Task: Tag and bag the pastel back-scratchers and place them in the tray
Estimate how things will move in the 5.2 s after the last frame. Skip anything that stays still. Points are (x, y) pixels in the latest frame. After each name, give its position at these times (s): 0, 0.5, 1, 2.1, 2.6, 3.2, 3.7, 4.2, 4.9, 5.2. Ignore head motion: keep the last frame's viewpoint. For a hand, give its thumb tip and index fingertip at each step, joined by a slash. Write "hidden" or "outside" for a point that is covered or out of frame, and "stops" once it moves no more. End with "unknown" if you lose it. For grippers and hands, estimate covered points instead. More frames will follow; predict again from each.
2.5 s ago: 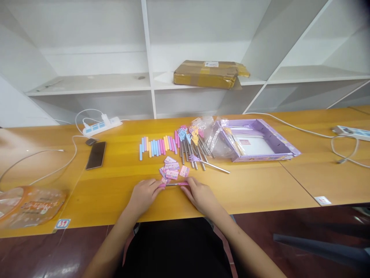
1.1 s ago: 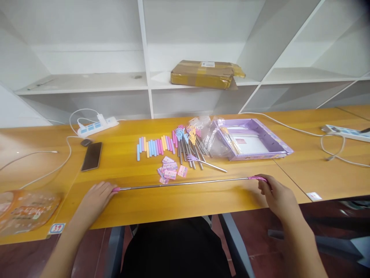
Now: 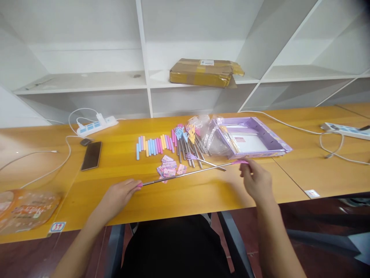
pink telescopic back-scratcher: (191, 173) (179, 158) (168, 153) (166, 153) (179, 152) (172, 166) stops
clear plastic bag: hidden hidden (211, 133) (176, 176) (174, 170) (126, 152) (134, 149) (142, 151) stops
left hand: (140, 187)/(143, 186) (168, 164)/(168, 169) (161, 165)/(160, 164) (170, 167)/(171, 165) (176, 178)/(175, 180) (140, 148)/(141, 152) (142, 148)/(145, 152) (151, 151)/(149, 151) (156, 155)/(152, 154) (157, 157)/(154, 156)
right hand: (243, 164)/(237, 159) (196, 154)/(191, 151) (206, 140)/(218, 133) (173, 172)/(174, 166) (175, 160)/(174, 163) (178, 170)/(173, 173) (177, 165)/(184, 176) (177, 166)/(174, 169) stops

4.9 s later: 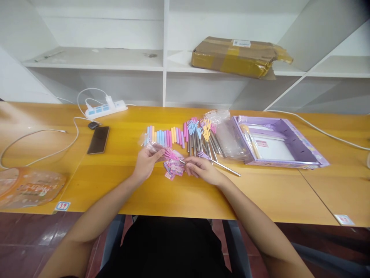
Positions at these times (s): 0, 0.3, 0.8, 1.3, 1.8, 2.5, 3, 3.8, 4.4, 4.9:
pink telescopic back-scratcher: (182, 161) (181, 161) (182, 161) (182, 160) (164, 147) (160, 152) (158, 153) (160, 152) stops
clear plastic bag: (151, 144) (151, 145) (146, 143) (154, 147) (141, 138) (140, 138) (149, 146) (156, 146) (154, 145) (158, 146)
left hand: (165, 150)/(161, 148) (167, 153)/(163, 150) (158, 143)/(156, 144) (167, 152)/(163, 150) (149, 138)/(148, 139) (174, 162)/(172, 161) (177, 165)/(176, 162) (179, 168)/(179, 167) (183, 175)/(180, 174) (184, 178)/(181, 177)
right hand: (187, 164)/(183, 166) (186, 165)/(182, 165) (188, 164)/(184, 165) (187, 164)/(183, 164) (187, 161)/(185, 165) (182, 174)/(186, 174) (181, 171)/(181, 170) (184, 174)/(182, 174) (181, 170)/(183, 162) (179, 173)/(186, 179)

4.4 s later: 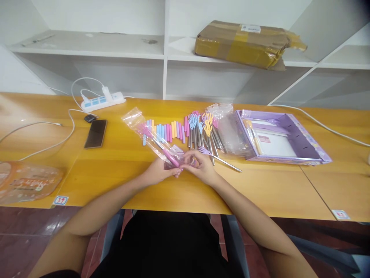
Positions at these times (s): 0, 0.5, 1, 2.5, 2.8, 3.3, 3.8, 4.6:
pink telescopic back-scratcher: (160, 146) (163, 147) (169, 153) (165, 198) (165, 198) (165, 198) (168, 197) (168, 197)
clear plastic bag: (153, 140) (157, 141) (167, 149) (166, 195) (166, 195) (165, 194) (169, 193) (169, 193)
small pink paper tag: hidden hidden hidden hidden hidden (176, 158) (179, 154) (183, 151)
left hand: (183, 170)/(180, 169) (184, 174)/(181, 172) (183, 180)/(183, 178) (168, 148)/(167, 149) (168, 151)/(167, 148) (169, 150)/(168, 149) (175, 160)/(173, 150) (176, 160)/(175, 150)
right hand: (181, 166)/(183, 158) (179, 169)/(186, 174) (185, 170)/(185, 180) (182, 160)/(180, 153) (183, 157)/(185, 153) (183, 168)/(175, 165) (187, 157)/(179, 153) (185, 159)/(186, 144)

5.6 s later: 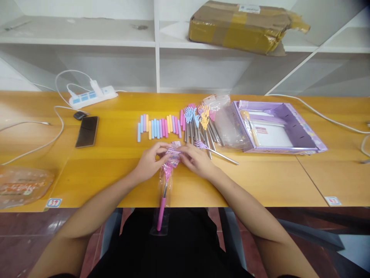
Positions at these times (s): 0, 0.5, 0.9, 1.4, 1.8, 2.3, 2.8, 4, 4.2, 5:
pink telescopic back-scratcher: (164, 195) (165, 194) (164, 194) (167, 194) (166, 196) (165, 195) (165, 195) (174, 182) (176, 174) (277, 108)
clear plastic bag: (165, 192) (165, 191) (165, 190) (168, 190) (167, 192) (166, 191) (166, 191) (176, 182) (176, 172) (282, 103)
small pink paper tag: (174, 152) (173, 154) (173, 154) (174, 153) (173, 156) (172, 156) (172, 157) (158, 145) (149, 140) (313, 75)
left hand: (171, 155)/(170, 148) (170, 154)/(169, 147) (169, 154)/(170, 147) (170, 153)/(169, 147) (170, 153)/(171, 149) (173, 161)/(174, 154) (171, 155)/(172, 154) (168, 151)/(162, 143) (160, 142)/(152, 137) (158, 143)/(164, 146)
right hand: (181, 156)/(175, 151) (181, 159)/(173, 151) (179, 160)/(171, 152) (185, 156)/(176, 146) (184, 160)/(174, 158) (183, 160)/(173, 159) (184, 164)/(175, 167) (177, 169)/(176, 166) (174, 174)/(175, 167) (272, 111)/(270, 110)

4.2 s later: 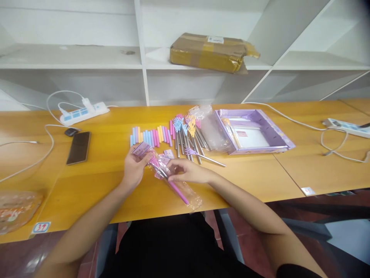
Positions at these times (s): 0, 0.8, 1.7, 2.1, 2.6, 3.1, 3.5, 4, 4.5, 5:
pink telescopic back-scratcher: (168, 180) (249, 115) (231, 133) stops
clear plastic bag: (168, 178) (251, 111) (231, 132) stops
small pink paper tag: (142, 151) (269, 89) hidden hidden hidden hidden hidden hidden hidden hidden
light blue handle grip: (132, 142) (132, 142) (132, 142) (132, 142) (132, 142) (130, 142) (129, 142) (156, 154) stops
blue telescopic back-scratcher: hidden hidden hidden (188, 138) (188, 138) (188, 138) (192, 138) (215, 131) (191, 147) (189, 148)
left hand: (152, 152)/(144, 148) (150, 153)/(156, 156) (154, 156)/(158, 159) (150, 158)/(151, 156) (133, 148)/(129, 143) unknown
right hand: (167, 181)/(168, 174) (245, 118)/(244, 117) (238, 130)/(232, 130) (211, 140)/(206, 139) (198, 143)/(200, 147) (186, 141)/(191, 142) (191, 137)/(192, 142) (223, 122)/(220, 132) (197, 138)/(195, 145) (197, 139)/(194, 146)

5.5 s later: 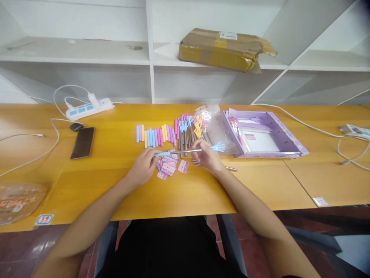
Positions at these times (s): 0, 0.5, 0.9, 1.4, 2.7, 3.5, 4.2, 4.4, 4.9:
light blue handle grip: (161, 154) (157, 150) (160, 153) (163, 157) (124, 178) (96, 179) (121, 175) (152, 176) (157, 186)
blue telescopic back-scratcher: (192, 151) (186, 147) (183, 150) (180, 155) (172, 168) (186, 172) (180, 161) (181, 164) (174, 181)
left hand: (157, 157)/(163, 154) (152, 154)/(158, 150) (156, 156)/(162, 152) (158, 160)/(166, 155) (161, 167)/(158, 169) (104, 175)/(98, 176) (125, 170)/(121, 174) (146, 171)/(143, 175) (152, 181)/(149, 182)
right hand: (202, 142)/(195, 148) (211, 136)/(206, 141) (202, 142)/(199, 147) (193, 149)/(192, 153) (183, 166)/(178, 169) (259, 168)/(253, 166) (231, 156)/(225, 152) (202, 164)/(195, 159) (186, 180)/(186, 182)

